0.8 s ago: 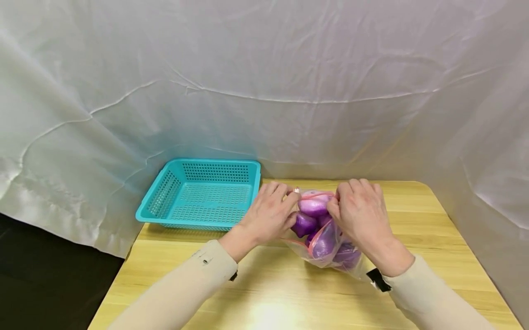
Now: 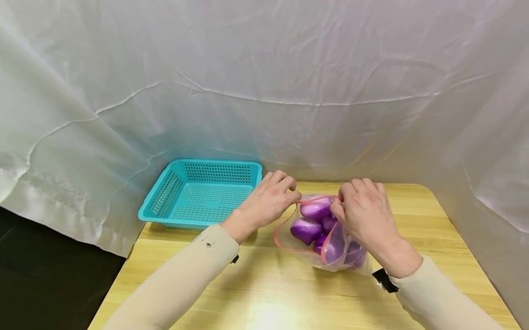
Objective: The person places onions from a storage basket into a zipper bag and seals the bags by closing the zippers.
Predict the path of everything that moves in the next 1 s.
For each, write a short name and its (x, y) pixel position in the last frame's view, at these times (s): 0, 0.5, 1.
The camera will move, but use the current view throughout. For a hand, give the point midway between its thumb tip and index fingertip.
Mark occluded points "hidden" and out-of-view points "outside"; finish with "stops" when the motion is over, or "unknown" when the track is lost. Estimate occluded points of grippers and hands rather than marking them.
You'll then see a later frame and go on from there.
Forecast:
clear zipper bag with red seal: (321, 235) (323, 231) (302, 225)
purple and white onion: (315, 207) (312, 208) (296, 200)
left hand: (298, 199) (293, 203) (274, 193)
right hand: (344, 202) (346, 192) (347, 223)

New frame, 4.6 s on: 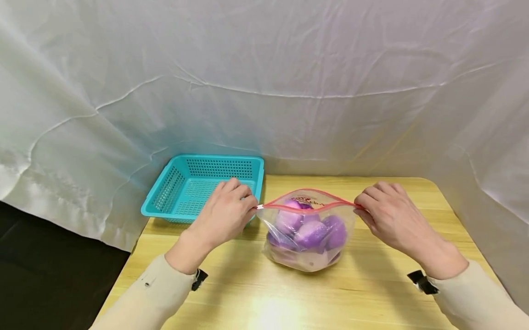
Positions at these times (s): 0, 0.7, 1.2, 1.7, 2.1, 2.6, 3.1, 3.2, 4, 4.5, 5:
clear zipper bag with red seal: (306, 233) (304, 231) (305, 230) (305, 229) (306, 229) (308, 228) (310, 221) (310, 222) (307, 230) (316, 224) (320, 224)
purple and white onion: (289, 217) (286, 214) (286, 212) (289, 211) (289, 211) (291, 210) (294, 206) (294, 206) (294, 214) hidden hidden
left hand: (256, 209) (253, 209) (252, 206) (244, 207) (250, 210) (262, 212) (266, 213) (266, 213) stops
right hand: (359, 209) (361, 211) (363, 215) (363, 211) (363, 209) (365, 205) (369, 203) (371, 203) (332, 204) (271, 216) (265, 215)

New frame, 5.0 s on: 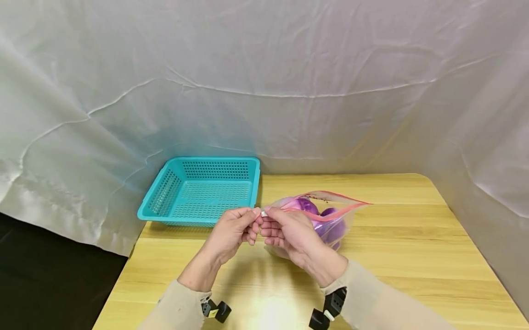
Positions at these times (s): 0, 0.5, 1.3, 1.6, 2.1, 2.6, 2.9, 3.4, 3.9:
clear zipper bag with red seal: (317, 222) (316, 222) (295, 220) (295, 220) (296, 229) stops
left hand: (261, 216) (262, 217) (253, 215) (256, 214) (260, 218) (257, 217) (256, 217) (251, 214) (249, 213)
right hand: (262, 215) (265, 217) (289, 213) (291, 213) (292, 216) (290, 216) (293, 215) (303, 212) (312, 212)

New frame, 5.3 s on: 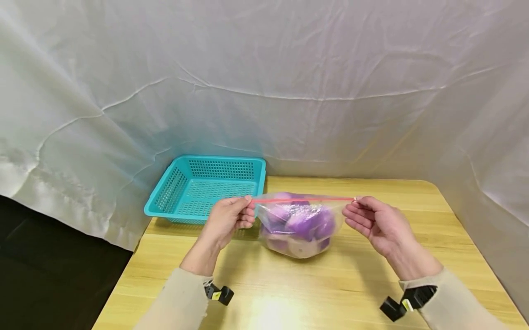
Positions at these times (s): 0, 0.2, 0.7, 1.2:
clear zipper bag with red seal: (299, 225) (309, 212) (315, 215) (314, 211)
left hand: (256, 203) (267, 191) (273, 247) (275, 245)
right hand: (357, 198) (362, 183) (363, 245) (358, 241)

